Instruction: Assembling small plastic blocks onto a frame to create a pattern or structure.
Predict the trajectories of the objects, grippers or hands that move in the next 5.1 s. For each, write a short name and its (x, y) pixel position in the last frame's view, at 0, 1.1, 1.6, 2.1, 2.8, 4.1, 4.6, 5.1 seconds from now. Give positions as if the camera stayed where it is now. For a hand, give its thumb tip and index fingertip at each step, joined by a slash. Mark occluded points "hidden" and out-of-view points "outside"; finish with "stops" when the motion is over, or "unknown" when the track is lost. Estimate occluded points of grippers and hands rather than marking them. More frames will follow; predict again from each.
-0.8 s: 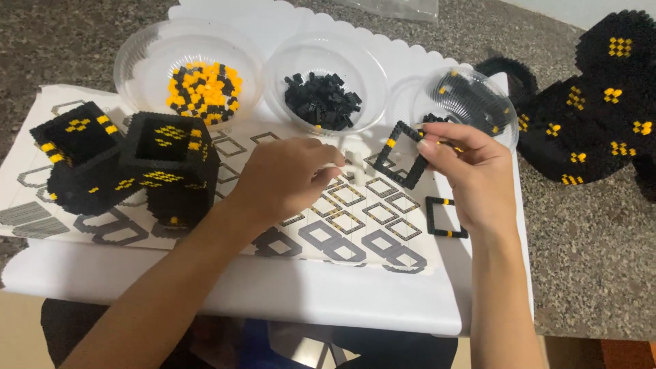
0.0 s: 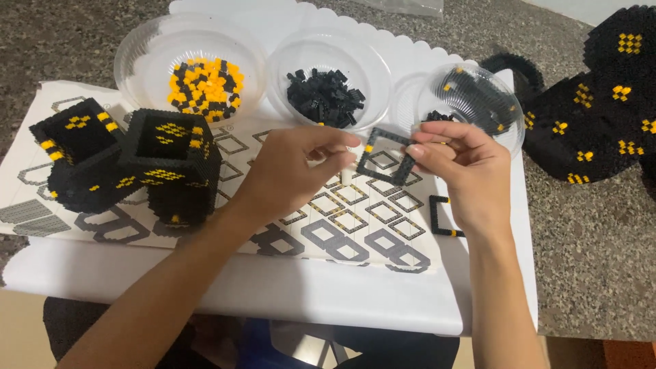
black square block frame with one yellow spot: (387, 157) (380, 148) (412, 125) (411, 125) (393, 136) (369, 150) (356, 164) (346, 174)
left hand: (354, 153)/(354, 144) (347, 143)/(350, 133) (341, 176)/(349, 171) (352, 147)/(350, 146) (357, 151)/(357, 144) (357, 171)/(367, 110) (345, 189)/(348, 140) (337, 203)/(337, 152)
right hand: (413, 152)/(425, 128) (411, 157)/(422, 121) (441, 137)/(455, 112) (441, 136)/(454, 113) (426, 143)/(435, 122) (402, 161)/(397, 133) (393, 145)/(384, 125) (398, 62)/(398, 64)

